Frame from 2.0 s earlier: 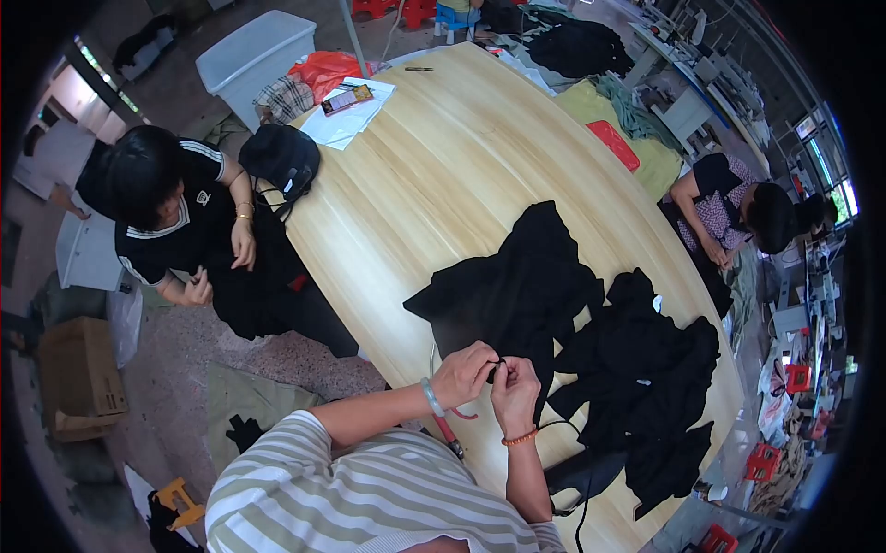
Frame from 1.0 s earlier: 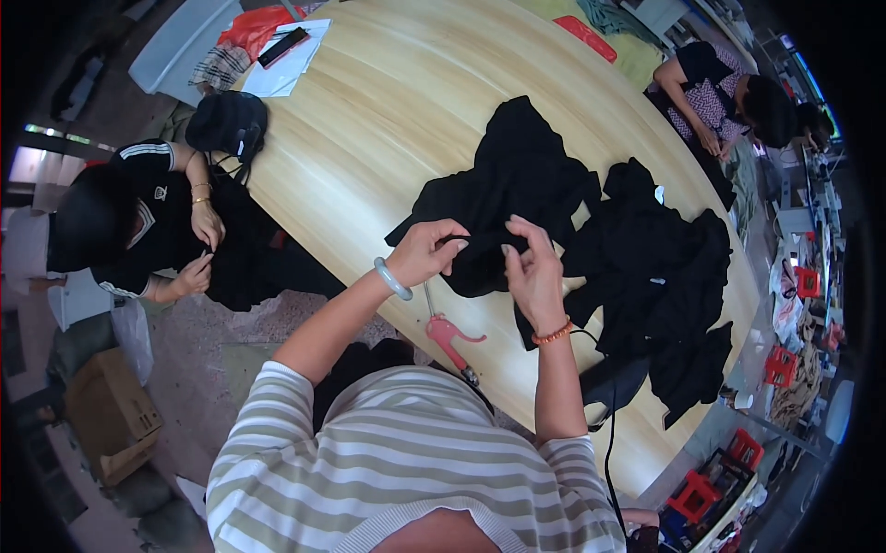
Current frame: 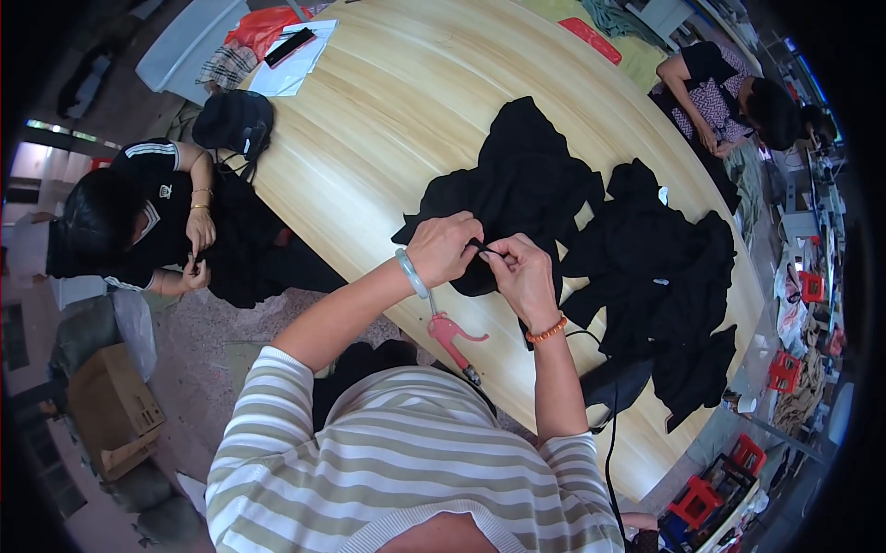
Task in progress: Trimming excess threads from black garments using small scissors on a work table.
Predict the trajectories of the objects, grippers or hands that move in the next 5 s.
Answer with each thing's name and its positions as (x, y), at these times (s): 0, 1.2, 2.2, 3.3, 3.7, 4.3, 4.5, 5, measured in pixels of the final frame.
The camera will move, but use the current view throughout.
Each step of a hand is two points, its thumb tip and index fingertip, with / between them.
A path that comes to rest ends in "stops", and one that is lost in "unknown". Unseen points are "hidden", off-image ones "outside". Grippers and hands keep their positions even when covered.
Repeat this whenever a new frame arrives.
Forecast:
black garment: (509, 191) (523, 195) (526, 186) (517, 185) (513, 193) (523, 194) (531, 189) (527, 186)
left hand: (472, 249)/(474, 241) (493, 273)/(496, 268) (492, 253)/(489, 260) (491, 263)/(493, 257) (495, 271)/(496, 264) (469, 254)/(472, 251) (479, 251)/(483, 249) (487, 244)/(486, 248)
right hand: (489, 256)/(492, 253) (558, 219)/(557, 215) (508, 265)/(514, 254) (506, 269)/(504, 264) (511, 272)/(513, 270) (530, 257)/(537, 247) (498, 260)/(497, 236) (498, 257)/(498, 251)

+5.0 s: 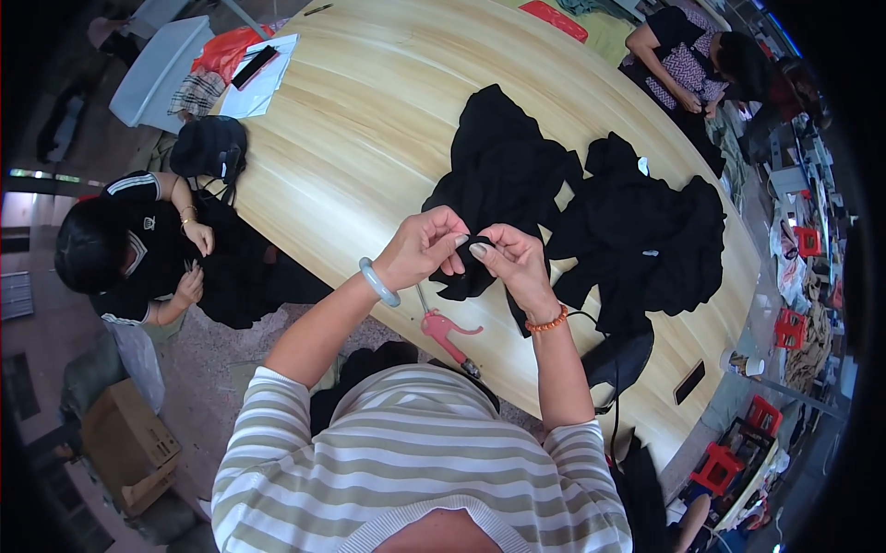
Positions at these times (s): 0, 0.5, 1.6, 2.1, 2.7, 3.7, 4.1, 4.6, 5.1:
black garment: (496, 174) (497, 178) (505, 185) (489, 182) (487, 179) (459, 201) (210, 268) (196, 450) hidden
red air blow gun: (440, 329) (440, 329) (440, 329) (440, 329) (440, 329) (440, 329) (447, 320) (457, 301) (457, 295)
left hand: (463, 237)/(463, 241) (469, 284)/(460, 266) (467, 266)/(467, 265) (478, 271)/(474, 268) (476, 262)/(479, 256) (409, 197)/(422, 171) (91, 327)/(90, 293) (134, 446)/(132, 435) (243, 414)/(230, 406)
right hand: (476, 249)/(476, 242) (498, 232)/(495, 230) (485, 266)/(483, 259) (498, 272)/(497, 262) (497, 269)/(494, 260) (463, 286)/(465, 282) (449, 340)/(454, 306) (462, 316)/(467, 282) (459, 318)/(463, 283)

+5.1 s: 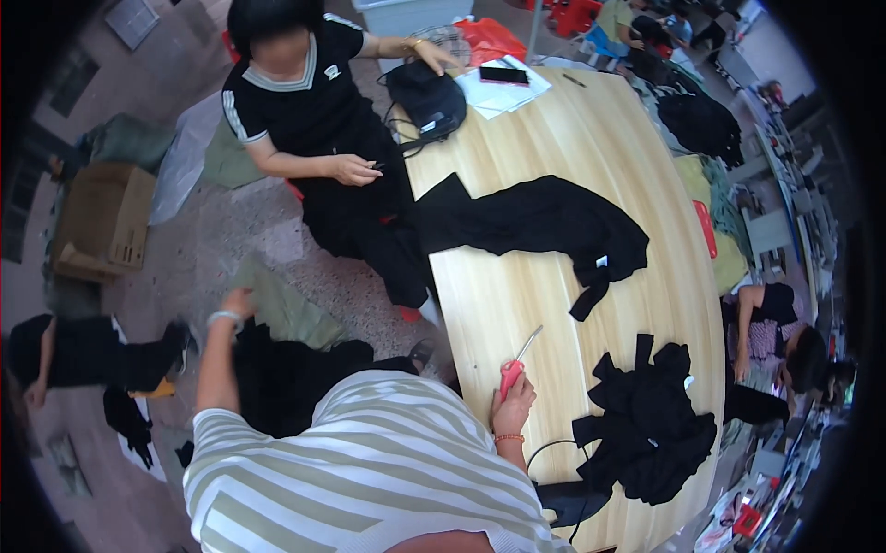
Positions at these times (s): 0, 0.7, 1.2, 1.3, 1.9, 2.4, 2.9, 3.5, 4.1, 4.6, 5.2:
black garment: (547, 221) (542, 241) (543, 258) (548, 257) (553, 257) (552, 257) (554, 264) (546, 286) (600, 327) (600, 336) (568, 339)
red air blow gun: (512, 375) (515, 374) (515, 370) (518, 371) (519, 384) (520, 386) (534, 389) (548, 403) (582, 422) (597, 408) (609, 333)
left hand: (249, 312)/(242, 295) (484, 296)/(491, 287) (479, 337)/(499, 321) (480, 335)/(500, 320) (478, 330)/(497, 315) (477, 331)/(498, 315) (482, 361)/(502, 346) (530, 279)/(511, 254) (514, 342)/(533, 322) (517, 356)/(521, 351) (475, 365)/(485, 345)
right hand: (496, 391)/(522, 369) (502, 390)/(529, 373) (506, 383)/(532, 363) (508, 385)/(533, 363) (505, 399)/(533, 379) (506, 400)/(534, 380) (520, 402)/(545, 384) (533, 406)/(532, 415) (565, 424)/(563, 425) (581, 407)/(581, 412) (575, 334)/(598, 343)

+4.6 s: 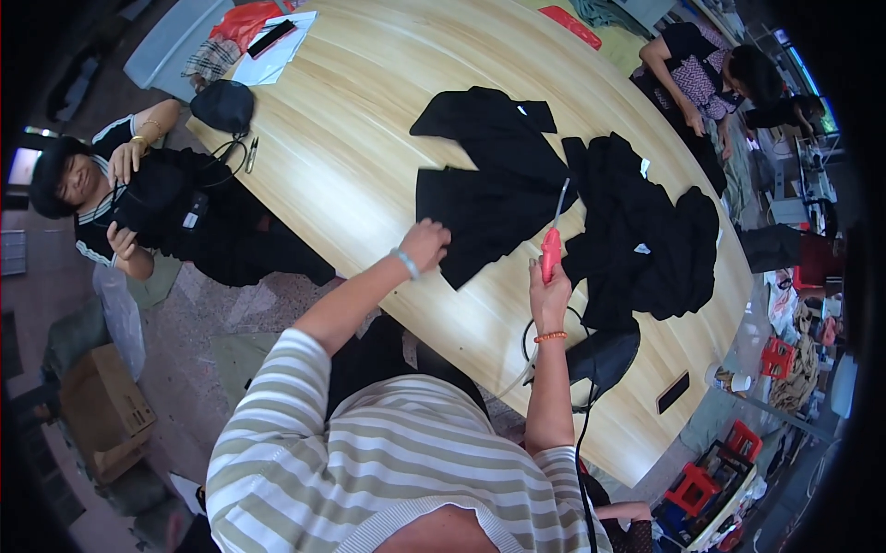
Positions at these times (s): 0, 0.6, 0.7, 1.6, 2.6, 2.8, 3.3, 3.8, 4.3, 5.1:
black garment: (498, 180) (464, 204) (462, 190) (462, 209) (478, 216) (465, 207) (461, 209) (463, 209) (464, 211) (456, 208)
red air blow gun: (551, 252) (499, 170) (487, 159) (608, 203) (509, 318) (493, 348) (491, 344) (492, 308) (478, 300) (453, 274)
left hand: (440, 253)/(440, 246) (406, 289)/(401, 264) (420, 310)/(420, 286) (390, 306)/(401, 278) (451, 259)/(449, 258) (448, 253)/(446, 255) (436, 248)/(430, 245) (436, 226)/(429, 233) (406, 221)/(406, 228) (398, 219)/(404, 229)
right hand: (534, 262)/(541, 266) (467, 195)/(501, 187) (457, 189)/(492, 178) (593, 213)/(596, 225) (502, 330)/(518, 319) (489, 361)/(502, 348) (489, 354)/(498, 339) (490, 325)/(503, 317) (477, 311)/(486, 299) (451, 290)/(465, 283)

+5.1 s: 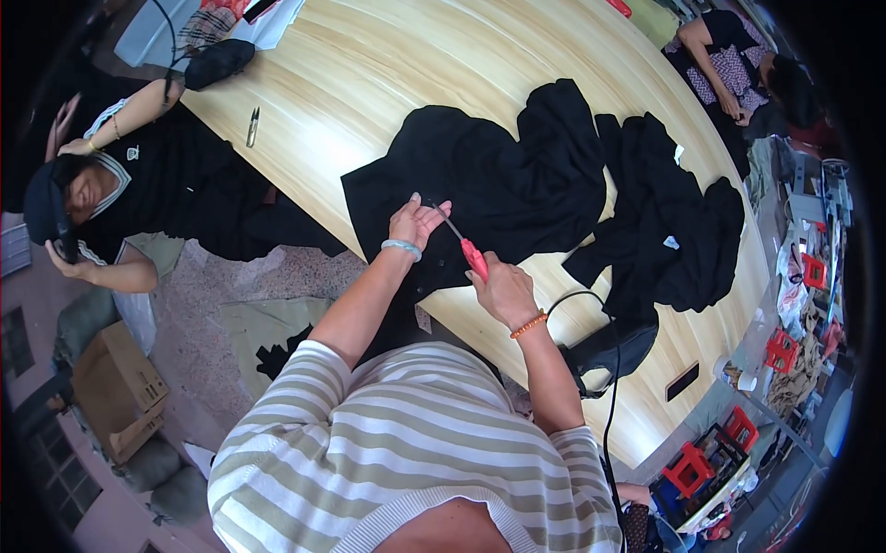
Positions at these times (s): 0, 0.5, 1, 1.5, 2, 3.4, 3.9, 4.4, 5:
black garment: (478, 182) (478, 184) (479, 184) (498, 177) (503, 182) (505, 190) (494, 196) (482, 199) (495, 209)
red air blow gun: (475, 259) (597, 220) (587, 208) (586, 228) stops
left hand: (415, 193)/(421, 204) (426, 189)/(424, 197) (432, 187)/(431, 196) (447, 223)/(445, 207) (477, 253)/(490, 230) (491, 273)/(487, 264) (496, 265)/(497, 260) (489, 268)/(485, 262) (437, 196)/(428, 167)
right hand: (472, 275)/(487, 268) (579, 218)/(607, 216) (568, 220)/(593, 204) (472, 226)/(471, 218) (488, 255)/(489, 240) (510, 247)/(514, 249) (510, 254)/(510, 251) (501, 267)/(502, 261) (503, 279)/(507, 269)

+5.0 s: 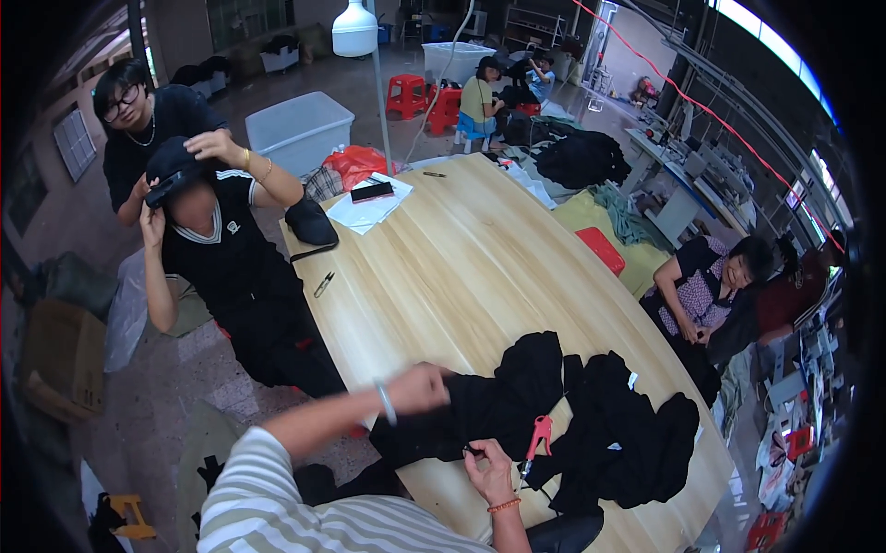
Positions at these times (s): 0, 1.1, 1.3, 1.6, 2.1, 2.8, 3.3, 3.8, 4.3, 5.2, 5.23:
left hand: (441, 385)/(442, 365) (459, 450)/(469, 443) (459, 447)/(464, 442) (461, 447)/(463, 443) (460, 453)/(462, 450) (458, 456)/(464, 447) (459, 451)/(460, 447) (467, 458)/(472, 444) (469, 459)/(469, 457) (470, 446)/(472, 442) (470, 445)/(471, 441)
right hand: (471, 454)/(476, 447) (467, 455)/(472, 445) (467, 453)/(472, 445) (471, 452)/(475, 444) (472, 456)/(474, 451) (464, 460)/(467, 454) (467, 453)/(470, 452) (480, 445)/(484, 445) stops

